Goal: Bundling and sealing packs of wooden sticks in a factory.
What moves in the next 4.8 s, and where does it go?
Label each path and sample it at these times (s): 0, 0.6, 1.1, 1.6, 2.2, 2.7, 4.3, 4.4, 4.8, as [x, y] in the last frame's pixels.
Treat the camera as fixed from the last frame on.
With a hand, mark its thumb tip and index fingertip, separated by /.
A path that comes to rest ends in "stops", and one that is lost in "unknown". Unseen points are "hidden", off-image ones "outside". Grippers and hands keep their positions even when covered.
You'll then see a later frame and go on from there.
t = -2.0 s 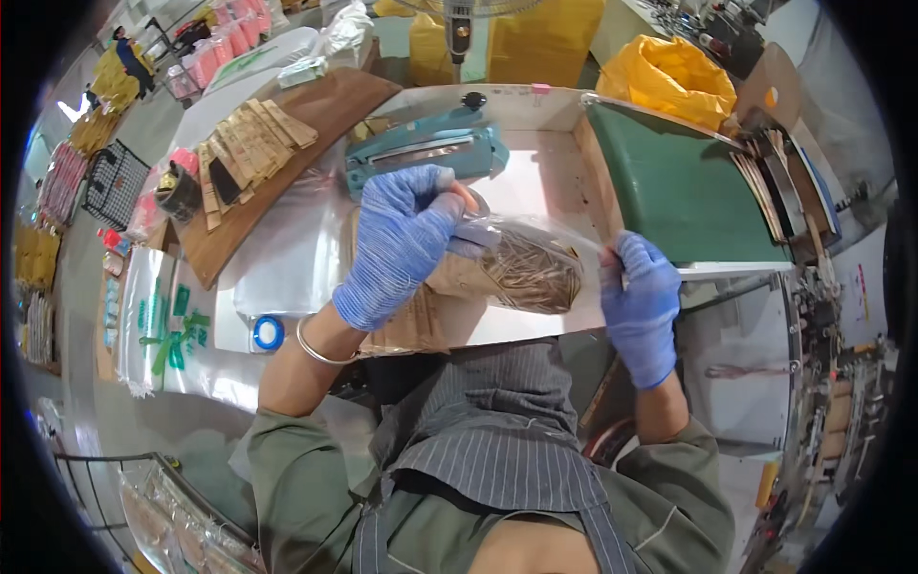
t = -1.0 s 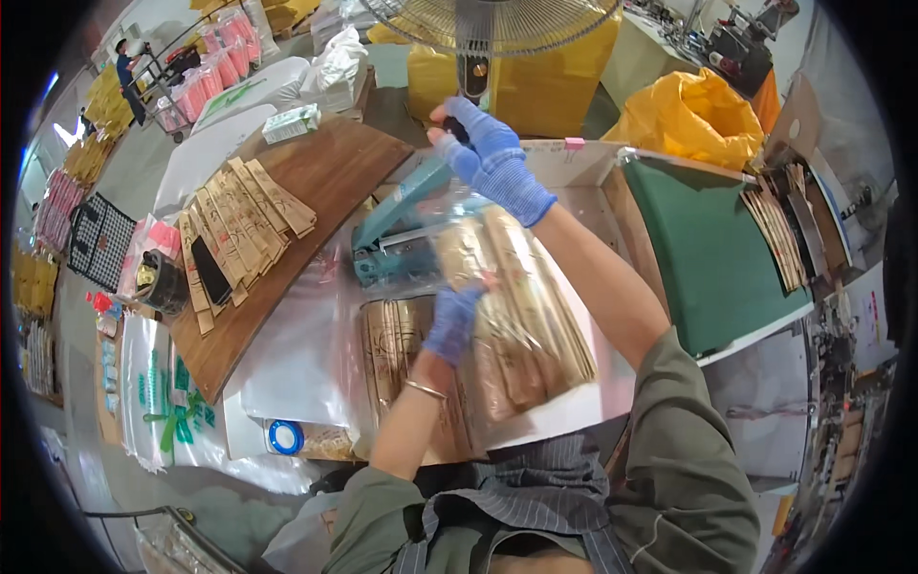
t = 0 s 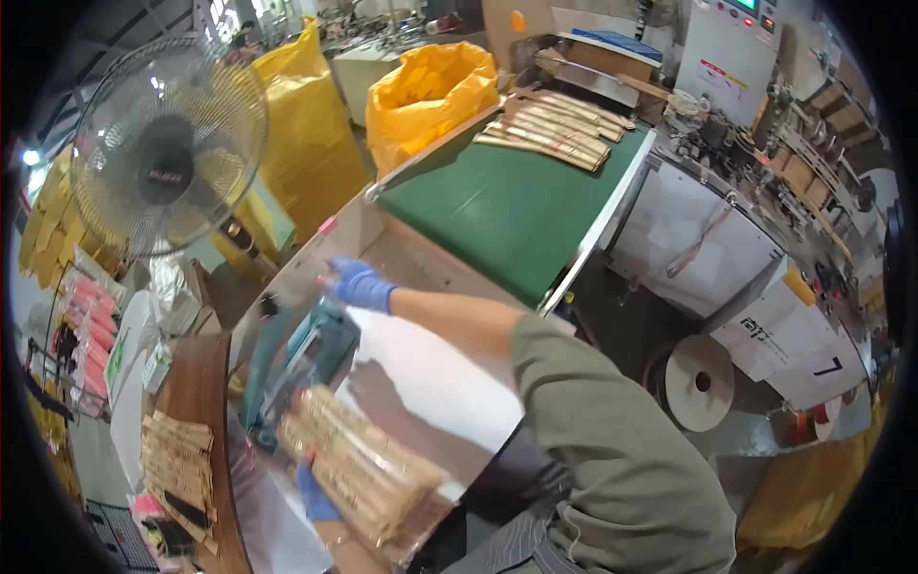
bagged pack of paper-sleeved sticks: [366, 471] [359, 486] [354, 498] [421, 537] outside outside outside outside outside
left hand: [306, 460]/[319, 441] [314, 528]/[316, 528] [315, 498]/[305, 493] [428, 534]/[385, 522] outside outside outside outside outside
right hand: [315, 286]/[317, 269] [571, 104]/[586, 109] [553, 133]/[544, 139] [467, 497]/[460, 490] outside outside outside outside outside

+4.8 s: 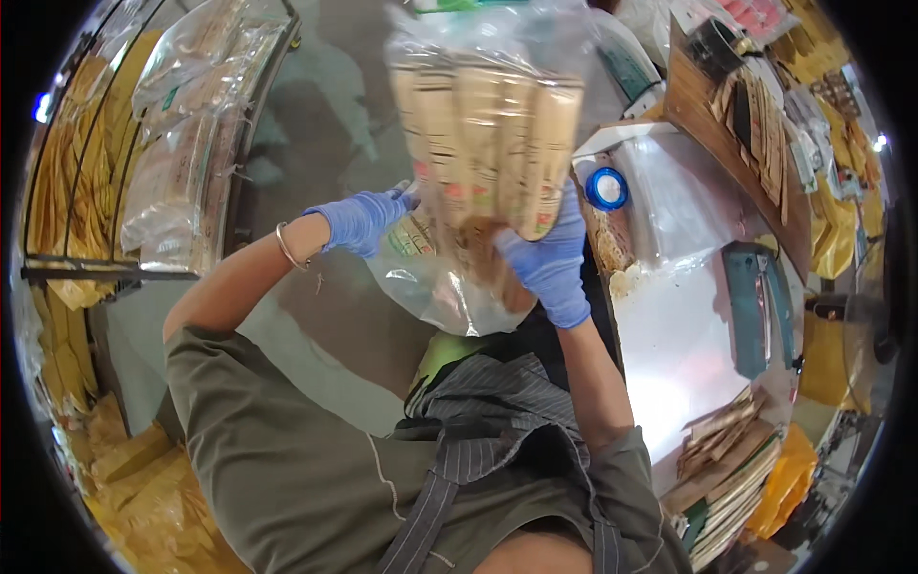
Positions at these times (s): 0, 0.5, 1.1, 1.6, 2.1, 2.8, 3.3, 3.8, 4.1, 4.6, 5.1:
bagged pack of paper-sleeved sticks: [488, 158] [446, 248] [448, 252] [422, 256] [462, 245] stops
large translucent plastic sack: [438, 287] [436, 285] [475, 283] [453, 268] [439, 260] [523, 284] [625, 315] stops
bundle of paper-sleeved sticks: [724, 459] [724, 459] [724, 459] [724, 459] [724, 459] [731, 448] [728, 443] [673, 467] [787, 474] [790, 472] [706, 452]
left hand: [369, 247]/[411, 201] [361, 206]/[387, 197] [385, 221]/[405, 177] [384, 167]/[370, 173] [377, 148]/[357, 160] [668, 312]/[683, 298] [737, 407]/[739, 366] [626, 451]/[634, 430] [692, 449]/[746, 396] [714, 447]/[747, 408] [662, 213]/[663, 207]
right hand: [501, 228]/[531, 173] [468, 325]/[488, 284] [463, 301]/[477, 280] [434, 294]/[446, 277] [449, 364]/[470, 351] [745, 502]/[740, 513] [737, 426]/[724, 433] [639, 456]/[648, 441] [701, 466]/[747, 445] [743, 435]/[777, 413] [692, 388]/[685, 377]

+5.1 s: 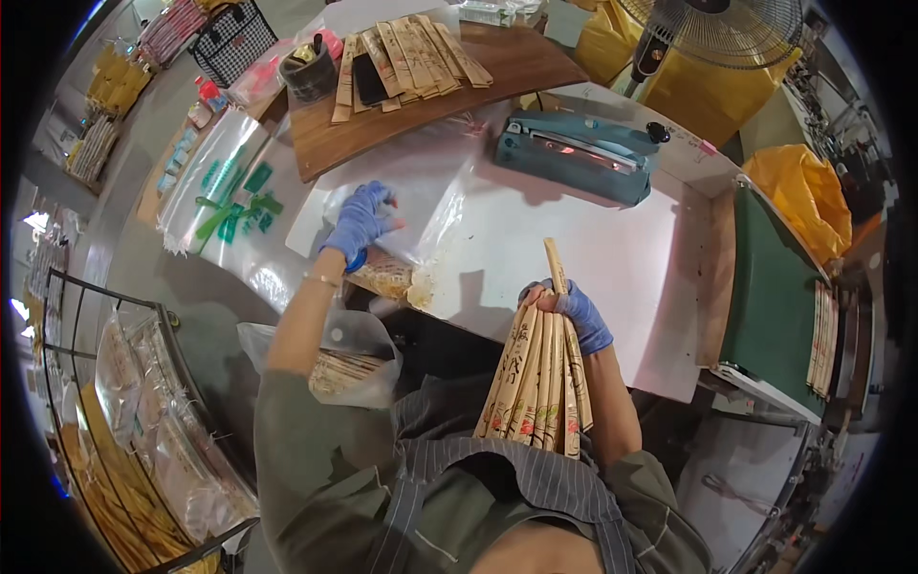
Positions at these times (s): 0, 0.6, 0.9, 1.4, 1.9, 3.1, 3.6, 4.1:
teal heat sealer lever: [588, 132] [588, 132] [588, 132] [588, 132] [588, 132] [573, 116] [575, 146] [582, 130]
bundle of paper-sleeved sticks: [538, 373] [517, 367] [548, 389] [494, 400] [589, 271] [609, 252] [558, 244] [522, 249]
clear plastic bag: [409, 201] [445, 252] [497, 247] [467, 278] [564, 297] [607, 232] [561, 231] [525, 236]
left hand: [403, 216]/[399, 213] [429, 259]/[426, 261] [462, 257]/[468, 213] [458, 346]/[485, 331] [529, 234]/[548, 236] [611, 207]/[608, 200] [514, 295]/[509, 274] [378, 201]/[373, 199]
right hand: [546, 303]/[534, 300] [512, 284]/[503, 290] [583, 299]/[568, 303] [507, 310]/[486, 288] [623, 335]/[627, 316] [635, 94]/[638, 90] [646, 148]/[643, 144] [504, 265]/[511, 244]

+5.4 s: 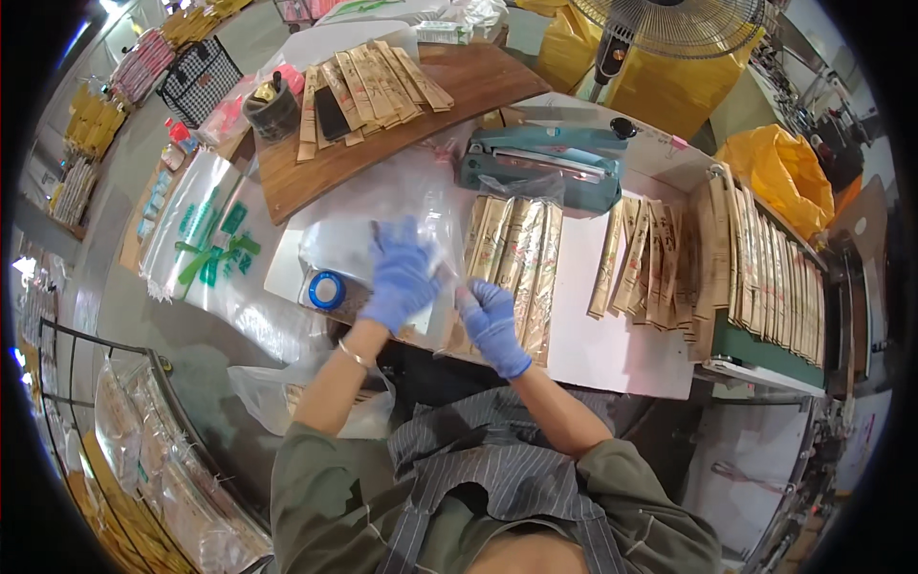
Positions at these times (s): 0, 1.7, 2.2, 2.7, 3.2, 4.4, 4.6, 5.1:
bundle of paper-sleeved sticks: [724, 273] [652, 257] [678, 245] [705, 281] [590, 412] [605, 327] [583, 323] [590, 320]
clear plastic bag: [438, 251] [473, 262] [473, 262] [473, 262] [473, 262] [586, 278] [569, 271] [562, 275]
single paper-sleeved stick: hidden hidden hidden hidden [657, 294] [636, 308] [616, 351] hidden
left hand: [434, 267]/[424, 235] [635, 207]/[601, 193] [625, 275]/[612, 213] [637, 326]/[630, 194] [551, 341]/[548, 330] [557, 316]/[562, 302] [563, 307]/[556, 297] [521, 314]/[520, 301]
right hand: [461, 294]/[471, 311] [666, 213]/[673, 224] [650, 270]/[645, 230] [640, 308]/[676, 220] [569, 319]/[546, 301] [629, 316]/[637, 324] [619, 384]/[616, 382] [593, 314]/[600, 315]

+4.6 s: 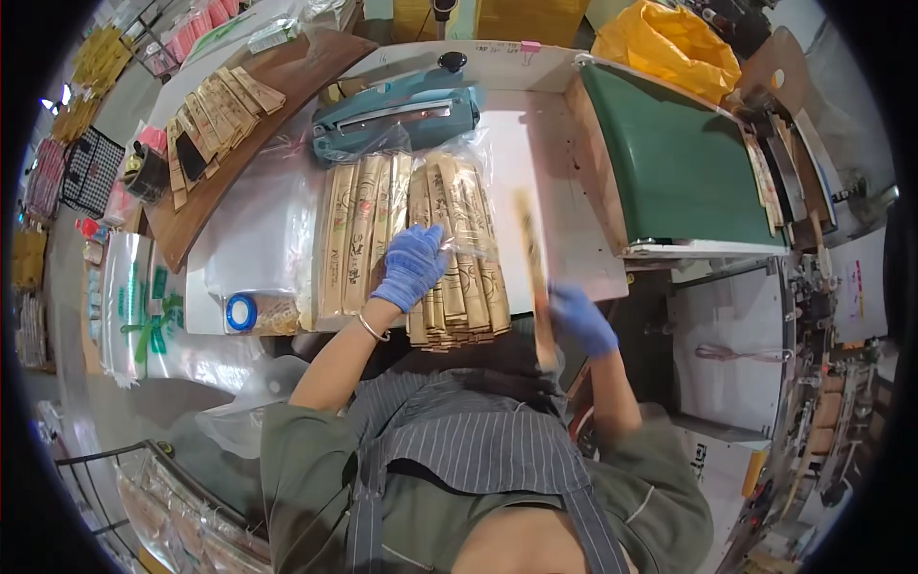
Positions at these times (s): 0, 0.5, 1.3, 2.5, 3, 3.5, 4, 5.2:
large translucent plastic sack: [241, 423] [241, 423] [241, 423] [241, 423] [241, 423] [241, 423] [247, 462] [264, 450]
bundle of paper-sleeved sticks: [361, 230] [361, 230] [361, 230] [361, 230] [412, 324] [184, 417] [287, 433] [274, 452]
clear plastic bag: [363, 215] [363, 215] [363, 215] hidden [408, 319] [157, 425] [272, 438] hidden
bundle of paper-sleeved sticks: [456, 255] [466, 250] [458, 216] [379, 188] [381, 318] [167, 421] [255, 444] [250, 425]
clear plastic bag: [453, 208] [451, 214] [459, 204] [400, 205] [425, 286] [161, 390] [290, 420] hidden
left hand: [457, 246]/[447, 237] [421, 266]/[416, 254] [440, 153]/[443, 156] [389, 228]/[332, 193] [407, 344]/[391, 304] [202, 426]/[199, 409] [260, 437]/[244, 412] [348, 416]/[340, 405]
right hand: [547, 305]/[546, 304] [495, 242]/[503, 241] [533, 193]/[524, 134] [481, 85]/[478, 81] [479, 332]/[477, 309] [228, 441]/[188, 388] [317, 427]/[300, 406] [328, 415]/[326, 411]

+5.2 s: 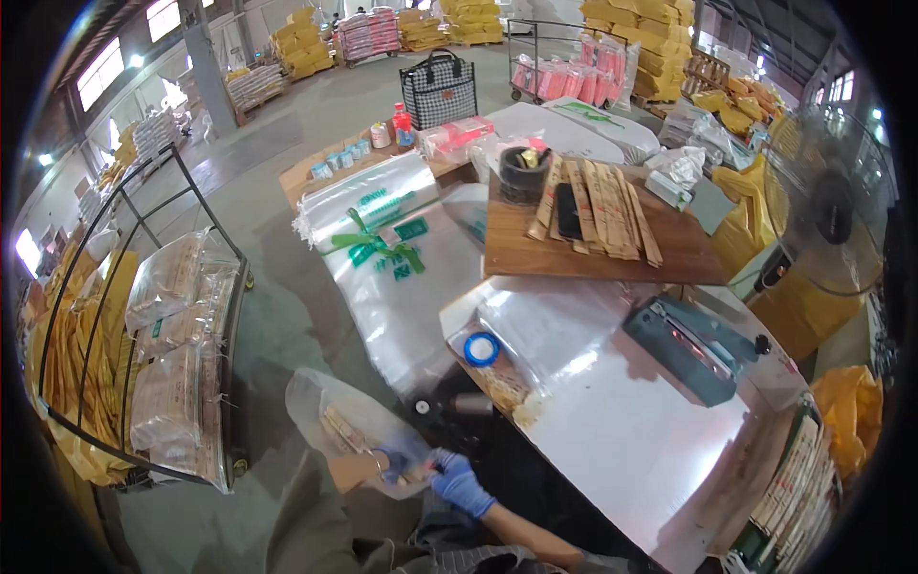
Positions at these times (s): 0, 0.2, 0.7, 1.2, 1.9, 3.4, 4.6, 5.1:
large translucent plastic sack: [359, 433] [407, 438] stops
bundle of paper-sleeved sticks: [789, 495] [789, 495] [789, 495] [789, 495] [763, 483] [782, 407] [643, 509] [591, 513]
clear plastic bag: hidden hidden [603, 337] [581, 356] [607, 368] [607, 368] [607, 368] [606, 360]
left hand: [413, 468]/[415, 454] [478, 378]/[473, 374] [604, 354]/[596, 351] [566, 337]/[571, 318] [699, 427]/[709, 405] [688, 466]/[748, 411] [627, 507]/[632, 498] [577, 375]/[591, 351]
right hand: [430, 467]/[433, 464] [497, 450]/[505, 440] [599, 379]/[602, 381] [600, 405]/[599, 410] unknown

